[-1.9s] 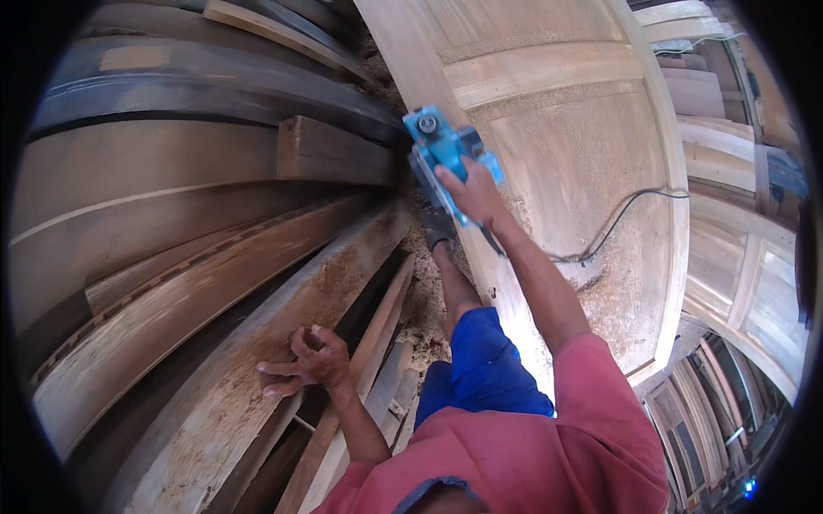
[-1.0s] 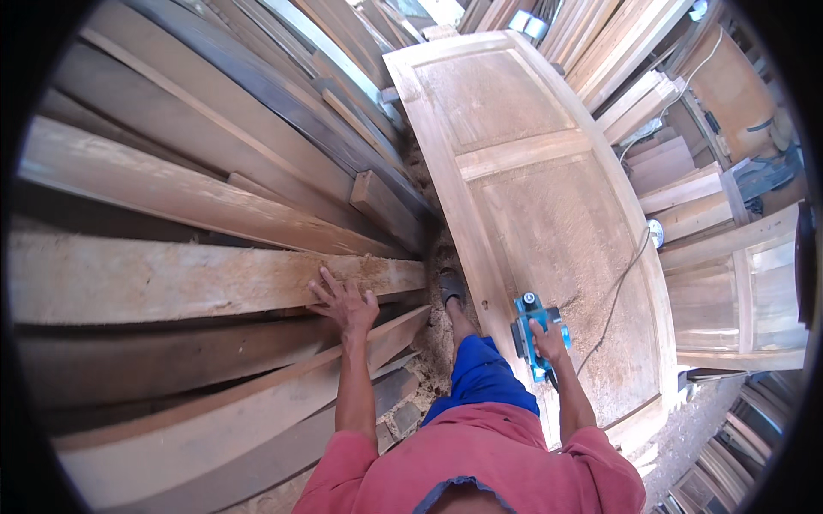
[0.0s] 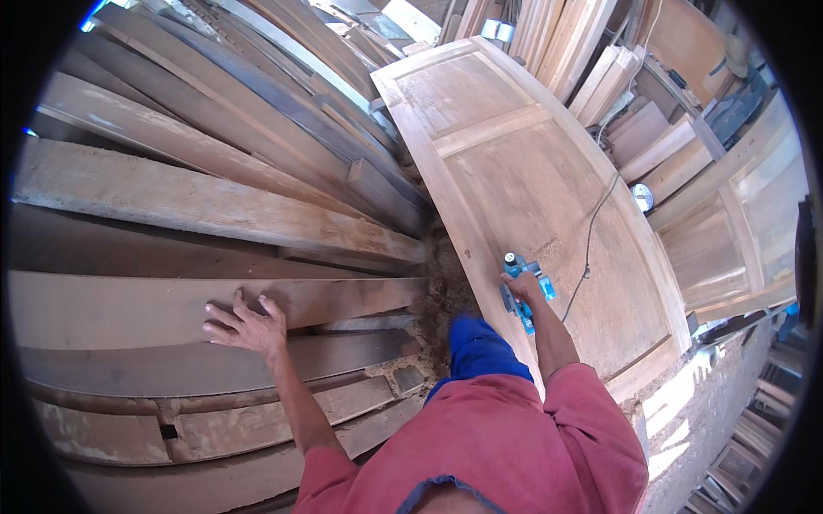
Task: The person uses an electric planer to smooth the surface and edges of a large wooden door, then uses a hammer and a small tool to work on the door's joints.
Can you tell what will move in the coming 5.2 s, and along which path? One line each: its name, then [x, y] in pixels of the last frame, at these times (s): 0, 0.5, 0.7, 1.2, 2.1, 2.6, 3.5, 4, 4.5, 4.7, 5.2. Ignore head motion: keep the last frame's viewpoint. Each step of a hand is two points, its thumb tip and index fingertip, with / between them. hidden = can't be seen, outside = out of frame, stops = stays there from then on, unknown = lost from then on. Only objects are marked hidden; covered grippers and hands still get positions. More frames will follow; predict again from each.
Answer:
blue electric planer: [525, 290] [522, 290] [519, 299] [568, 345] [602, 402] [603, 395] [597, 389] [597, 389] [597, 389] [603, 389] [590, 378]
left hand: [260, 295]/[233, 292] [257, 292]/[234, 288] [255, 294]/[232, 293] [279, 294]/[251, 285] [323, 304]/[310, 281] [487, 381]/[475, 354] [517, 407]/[517, 372] [520, 397]/[516, 382] [554, 360]/[542, 347] [613, 379]/[607, 360] [599, 366]/[581, 361]
right hand: [502, 276]/[515, 292] [498, 288]/[511, 294] [503, 292]/[515, 294] [587, 348]/[576, 348] [609, 399]/[604, 403] [604, 389]/[600, 393] [590, 475]/[586, 476] [576, 484]/[570, 485] [563, 504]/[559, 505] [577, 503]/[572, 505] [603, 510]/[599, 513]

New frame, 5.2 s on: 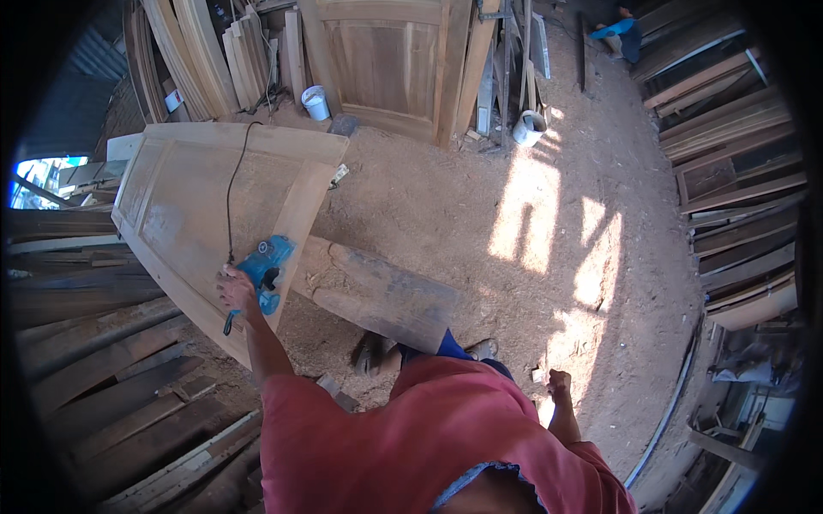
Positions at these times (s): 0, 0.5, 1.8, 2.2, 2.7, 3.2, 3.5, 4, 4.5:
blue electric planer: [261, 274] [266, 271] [284, 312] [287, 304] [278, 232] [279, 229] [298, 209] [329, 150] [332, 172]
left hand: [233, 260]/[224, 271] [244, 275]/[226, 280] [244, 327]/[244, 338] [254, 291]/[255, 307] [266, 219]/[256, 222] [337, 199]/[347, 215] [358, 181]/[367, 193] [429, 170]/[436, 175] [441, 175]/[446, 177]
right hand: [551, 372]/[549, 380] [572, 283]/[572, 295] [453, 121]/[458, 125] [391, 113]/[395, 115] [276, 134]/[261, 131] [266, 205]/[260, 207] [285, 190]/[285, 199] [307, 136]/[322, 139] [318, 160]/[330, 160]

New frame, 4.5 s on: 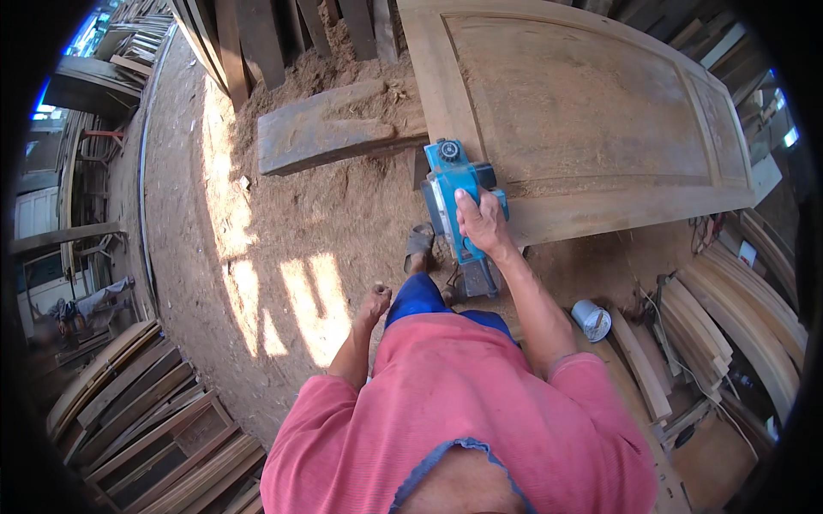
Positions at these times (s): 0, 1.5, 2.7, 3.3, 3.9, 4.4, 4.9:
blue electric planer: [460, 203] [553, 272] [409, 315] [396, 300] [403, 312] [486, 376] [607, 350]
left hand: [388, 288]/[387, 291] [453, 210]/[453, 159] [552, 215]/[577, 201] [551, 219]/[577, 225] [548, 221]/[574, 214] [529, 222]/[565, 216] [526, 234]/[562, 222]
right hand: [456, 191]/[458, 209] [586, 283]/[568, 276] [416, 323]/[411, 314] [399, 307]/[397, 302] [409, 315]/[404, 311] [494, 377]/[490, 370] [614, 362]/[604, 351]

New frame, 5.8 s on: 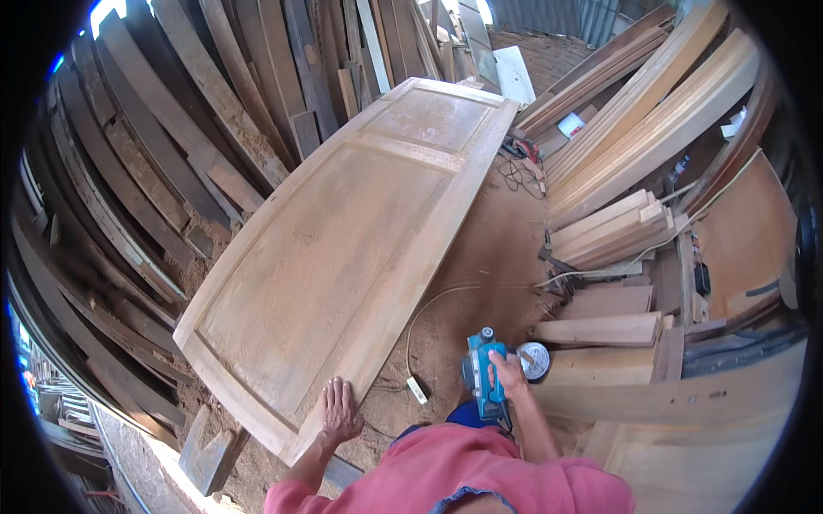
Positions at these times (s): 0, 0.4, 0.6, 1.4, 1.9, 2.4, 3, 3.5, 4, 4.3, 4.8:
blue electric planer: [487, 373] [533, 316] [549, 293] [559, 211] [560, 181] [559, 142] [557, 126] [548, 123] [557, 114] [555, 113] [535, 99]
left hand: [358, 418]/[347, 386] [420, 322]/[405, 291] [419, 314]/[405, 284] [475, 205]/[466, 189] [484, 195]/[469, 182] [488, 174]/[469, 168] [512, 129]/[505, 120] [515, 120]/[508, 114] [507, 133]/[508, 135] [522, 141]/[521, 143] [522, 120]/[508, 113]
right hand: [489, 356]/[488, 366] [530, 302]/[530, 311] [548, 278]/[548, 287] [562, 204]/[562, 213] [559, 174]/[560, 181] [556, 134]/[559, 141] [555, 120]/[557, 126] [544, 119]/[547, 124] [550, 112]/[552, 116] [551, 110]/[553, 114] [531, 94]/[534, 98]

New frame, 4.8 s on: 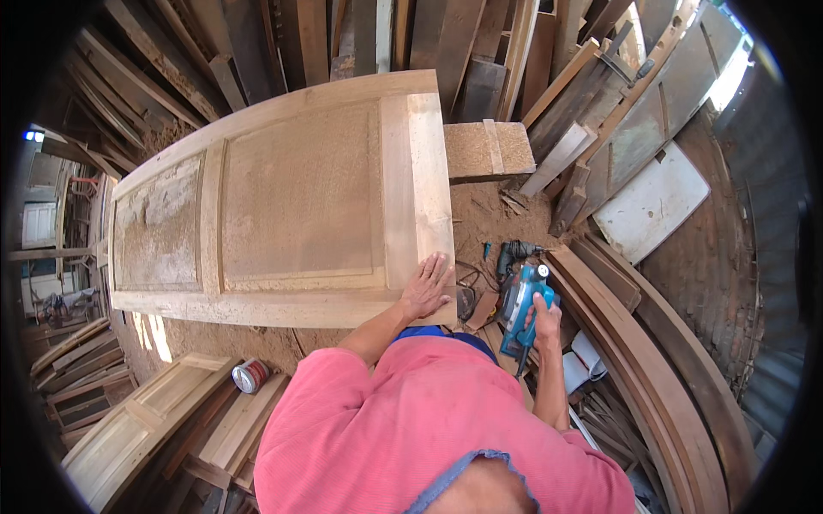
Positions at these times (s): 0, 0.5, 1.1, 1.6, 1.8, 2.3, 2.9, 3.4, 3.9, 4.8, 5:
blue electric planer: [527, 308] [491, 252] [448, 203] [447, 200] [448, 202] [453, 197] [446, 198] [412, 142] [421, 140] [391, 131] [418, 104]
black power cord: hidden hidden [476, 290] hidden hidden hidden hidden [474, 214] [471, 218] [344, 203] [410, 63]
left hand: [450, 299]/[451, 266] [440, 315]/[448, 296] [408, 313]/[373, 299] [407, 292]/[369, 289] [396, 295]/[358, 298] [378, 288]/[337, 287] [397, 291]/[354, 291] [491, 247]/[485, 237] [489, 285]/[484, 289] [380, 273]/[363, 270] [420, 256]/[387, 235]
right hand: [537, 295]/[533, 303] [500, 240]/[500, 250] [448, 199]/[451, 208] [447, 205]/[452, 209] [450, 203]/[453, 206] [456, 196]/[460, 198] [450, 200]/[453, 199] [413, 139]/[414, 140] [416, 145]/[418, 143] [397, 131]/[397, 133] [422, 105]/[424, 108]

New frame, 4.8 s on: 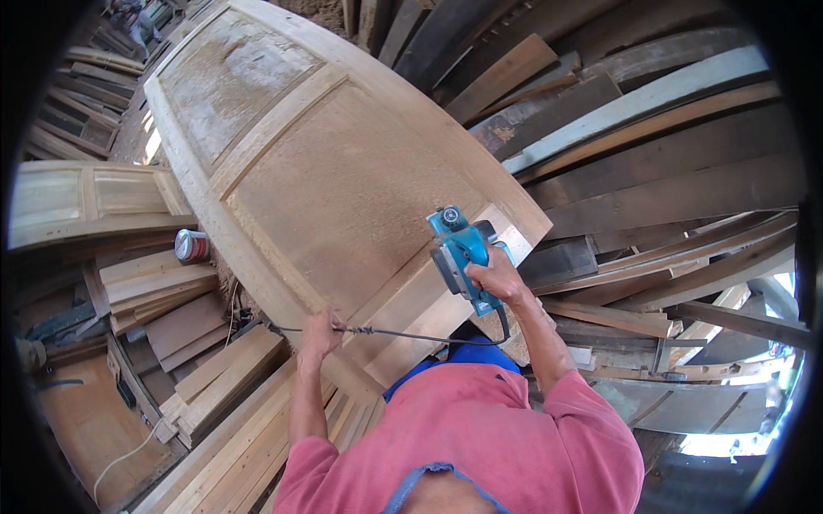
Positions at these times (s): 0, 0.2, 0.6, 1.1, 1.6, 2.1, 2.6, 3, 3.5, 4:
blue electric planer: [465, 257] [508, 254] [572, 246] [566, 231] [537, 230] [491, 175] [444, 133] [400, 104] [447, 128] [549, 228]
black power cord: [363, 330] [540, 250] stops
left hand: [347, 328]/[338, 310] [386, 344]/[380, 302] [496, 298]/[510, 259] [492, 230]/[495, 201] [383, 175]/[354, 167] [388, 178]/[361, 168] [394, 179]/[366, 169] [395, 180]/[366, 169] [389, 180]/[360, 170] [382, 178]/[355, 167]
right hand: [469, 267]/[468, 261] [510, 261]/[509, 259] [573, 247]/[571, 257] [577, 234]/[569, 250] [550, 247]/[547, 248] [500, 183]/[501, 190] [444, 128]/[451, 143] [387, 88]/[400, 103] [445, 122]/[451, 136] [564, 246]/[561, 240]

